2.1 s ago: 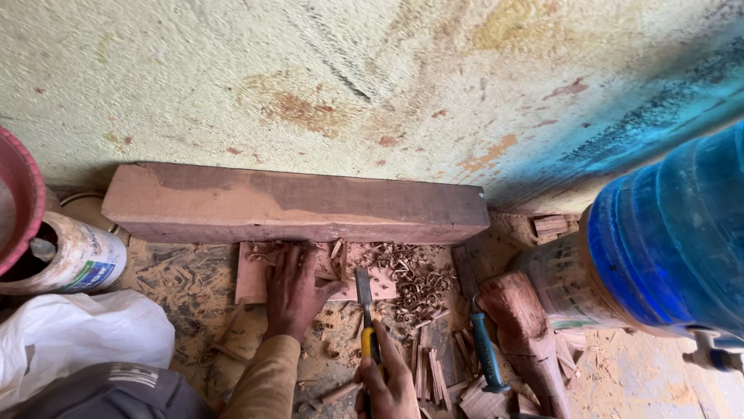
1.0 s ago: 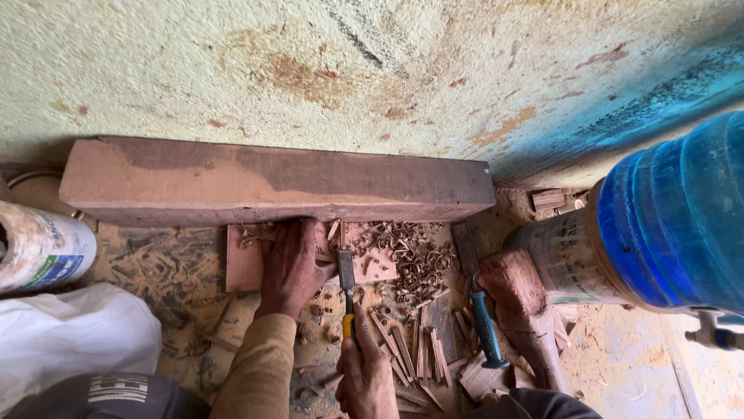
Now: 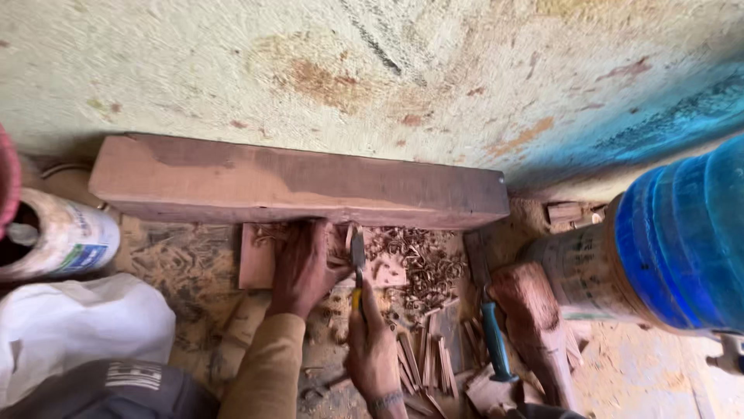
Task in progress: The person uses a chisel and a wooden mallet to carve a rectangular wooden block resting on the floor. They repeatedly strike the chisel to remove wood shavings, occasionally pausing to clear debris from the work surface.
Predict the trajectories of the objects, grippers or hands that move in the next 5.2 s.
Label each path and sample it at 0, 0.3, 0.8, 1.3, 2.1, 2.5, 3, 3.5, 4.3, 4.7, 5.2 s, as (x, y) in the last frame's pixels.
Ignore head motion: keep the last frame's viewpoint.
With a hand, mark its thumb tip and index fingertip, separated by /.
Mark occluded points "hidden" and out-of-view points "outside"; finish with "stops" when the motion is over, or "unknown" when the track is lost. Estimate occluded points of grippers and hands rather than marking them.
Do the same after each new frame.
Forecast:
chisel with yellow and black handle: (358, 287) (373, 280) (417, 307) (391, 312) (358, 322) (356, 307) (351, 302) (366, 280) (361, 278) (361, 277) (406, 318)
left hand: (357, 267)/(326, 209) (362, 268)/(324, 209) (347, 256)/(338, 249) (355, 272)/(326, 232) (345, 267)/(323, 219) (344, 263)/(323, 215) (347, 264)/(319, 211) (360, 267)/(323, 216) (363, 264)/(321, 215) (339, 256)/(322, 215) (355, 259)/(342, 252)
right hand: (361, 312)/(371, 284) (377, 306)/(382, 276) (422, 330)/(426, 302) (387, 343)/(402, 311) (356, 351)/(366, 319) (353, 335)/(368, 301) (356, 319)/(362, 287) (362, 298)/(372, 273) (360, 305)/(371, 276) (360, 306)/(372, 269) (406, 346)/(412, 309)

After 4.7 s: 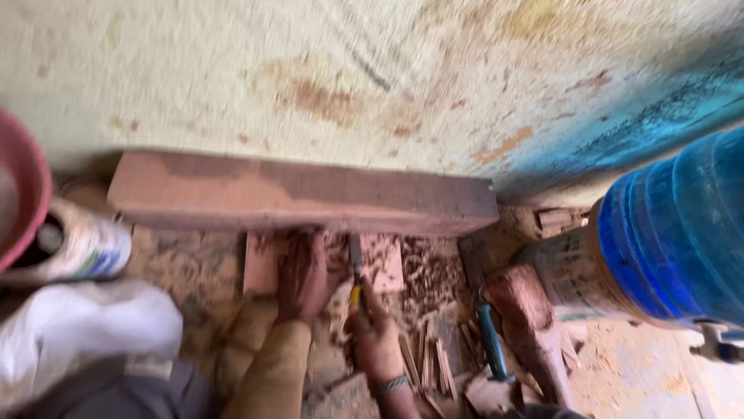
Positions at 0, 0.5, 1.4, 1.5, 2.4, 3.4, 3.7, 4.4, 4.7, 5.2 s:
chisel with yellow and black handle: (356, 284) (399, 321) (358, 332) (356, 334) (349, 328) (397, 295) (384, 319) (353, 307) (351, 309) (356, 286)
left hand: (335, 266)/(319, 226) (351, 268)/(338, 261) (344, 278)/(318, 229) (345, 278)/(318, 228) (351, 275)/(317, 228) (357, 279)/(316, 226) (348, 276)/(321, 224) (351, 275)/(314, 232) (348, 272)/(318, 226) (352, 275)/(318, 223)
right hand: (356, 311)/(367, 276) (399, 348)/(405, 313) (356, 363)/(367, 328) (355, 360)/(366, 329) (346, 345)/(357, 309) (400, 305)/(403, 283) (387, 335)/(387, 311) (355, 323)/(361, 296) (351, 322)/(360, 290) (356, 305)/(364, 279)

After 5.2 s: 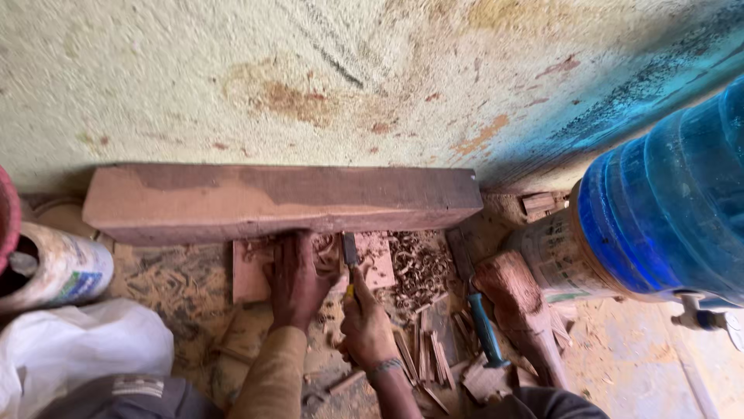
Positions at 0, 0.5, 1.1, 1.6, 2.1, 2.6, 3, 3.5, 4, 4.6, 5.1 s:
chisel with yellow and black handle: (351, 283) (387, 306) (379, 312) (355, 326) (349, 294) (353, 282) (392, 298) (383, 301) (356, 318) (376, 299) (403, 300)
thin wooden stick: (342, 253) (334, 245) (338, 247) (341, 251) (339, 252) (334, 249) (330, 246) (339, 248) (338, 247) (345, 250) (343, 230)
left hand: (346, 272)/(308, 224) (323, 274)/(330, 249) (340, 279)/(342, 260) (340, 279)/(314, 236) (347, 278)/(313, 235) (344, 267)/(315, 234) (330, 269)/(331, 250) (321, 280)/(339, 260) (334, 275)/(317, 232) (343, 277)/(341, 244) (329, 221)/(330, 212)
right hand: (352, 302)/(358, 275) (385, 328)/(394, 296) (377, 340)/(388, 307) (355, 350)/(361, 320) (354, 307)/(354, 279) (356, 300)/(359, 274) (395, 312)/(400, 287) (381, 317)/(388, 289) (356, 349)/(364, 315) (376, 321)/(383, 289) (402, 322)/(412, 294)

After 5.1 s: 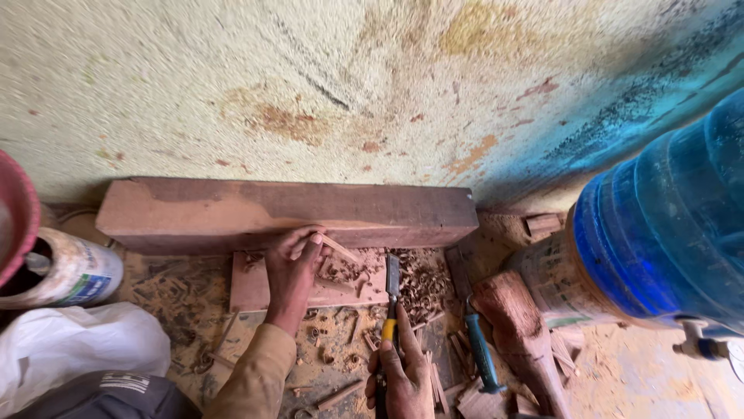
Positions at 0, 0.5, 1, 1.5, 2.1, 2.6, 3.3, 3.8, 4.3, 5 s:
chisel with yellow and black handle: (391, 318) (388, 313) (385, 316) (417, 315) (457, 325) (439, 323) (428, 322) (422, 320) (418, 321) (414, 322)
thin wooden stick: (338, 248) (336, 274) hidden hidden (185, 286) stops
thin wooden stick: (339, 395) (339, 395) (339, 395) (339, 395) (346, 331) (351, 279) (348, 272) (352, 263) (357, 262) (361, 257)
left hand: (321, 237)/(322, 229) (325, 253)/(337, 236) (257, 292)/(264, 277) (260, 274)/(262, 263) (357, 389)/(350, 383) (343, 292)/(346, 277) (341, 287)/(339, 274) (343, 281)/(351, 237) (349, 279)/(363, 236) (366, 277)/(361, 222)
right hand: (387, 339)/(401, 313) (383, 333)/(394, 312) (380, 336)/(390, 312) (413, 343)/(420, 312) (449, 355)/(441, 335) (428, 350)/(422, 333) (417, 345)/(415, 335) (412, 345)/(410, 335) (407, 345)/(409, 336) (405, 347)/(406, 338)

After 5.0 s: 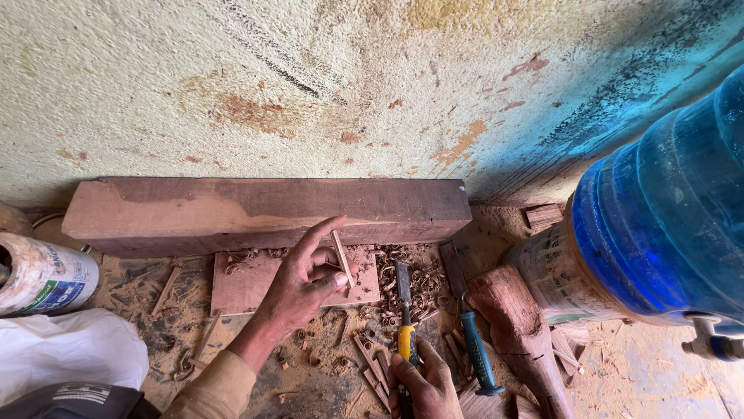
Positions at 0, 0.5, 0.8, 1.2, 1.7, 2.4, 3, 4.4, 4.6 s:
chisel with yellow and black handle: (406, 324) (405, 326) (403, 325) (404, 326) (399, 322) (399, 328) (359, 345) (331, 340) (335, 324)
thin wooden stick: (342, 257) (343, 266) (331, 264) (323, 261) (322, 269) (319, 272) (327, 267) (333, 260) (331, 258)
left hand: (348, 278)/(342, 220) (337, 266)/(335, 242) (331, 262)/(328, 252) (308, 262)/(307, 251) (316, 292)/(313, 290) (312, 295)/(298, 273) (327, 292)/(295, 258) (326, 289)/(295, 255) (313, 273)/(293, 230)
right hand: (395, 351)/(398, 340) (391, 351)/(394, 340) (392, 352)/(394, 340) (392, 354)/(394, 340) (391, 356)/(388, 345) (390, 357)/(393, 343) (358, 379)/(367, 343) (329, 359)/(344, 328) (326, 329)/(340, 303)

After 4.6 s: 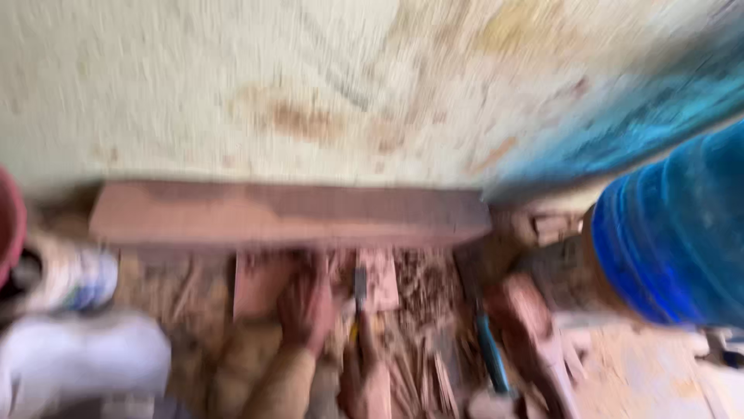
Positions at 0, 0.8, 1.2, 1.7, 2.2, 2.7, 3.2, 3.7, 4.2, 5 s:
chisel with yellow and black handle: (357, 322) (355, 317) (353, 314) (395, 304) (371, 344) (355, 351) (342, 346) (346, 328) (348, 300) (380, 334)
left hand: (331, 272)/(315, 229) (347, 278)/(312, 243) (358, 281)/(311, 244) (338, 275)/(332, 265) (344, 292)/(314, 255) (338, 291)/(313, 245) (340, 291)/(313, 247) (339, 291)/(314, 245) (345, 283)/(312, 243) (338, 282)/(333, 273)
right hand: (348, 328)/(360, 302) (352, 331)/(362, 304) (354, 330)/(365, 298) (389, 325)/(403, 297) (364, 380)/(381, 331) (354, 373)/(363, 335) (338, 362)/(353, 327) (350, 338)/(357, 302) (347, 320)/(359, 289) (374, 352)/(390, 311)

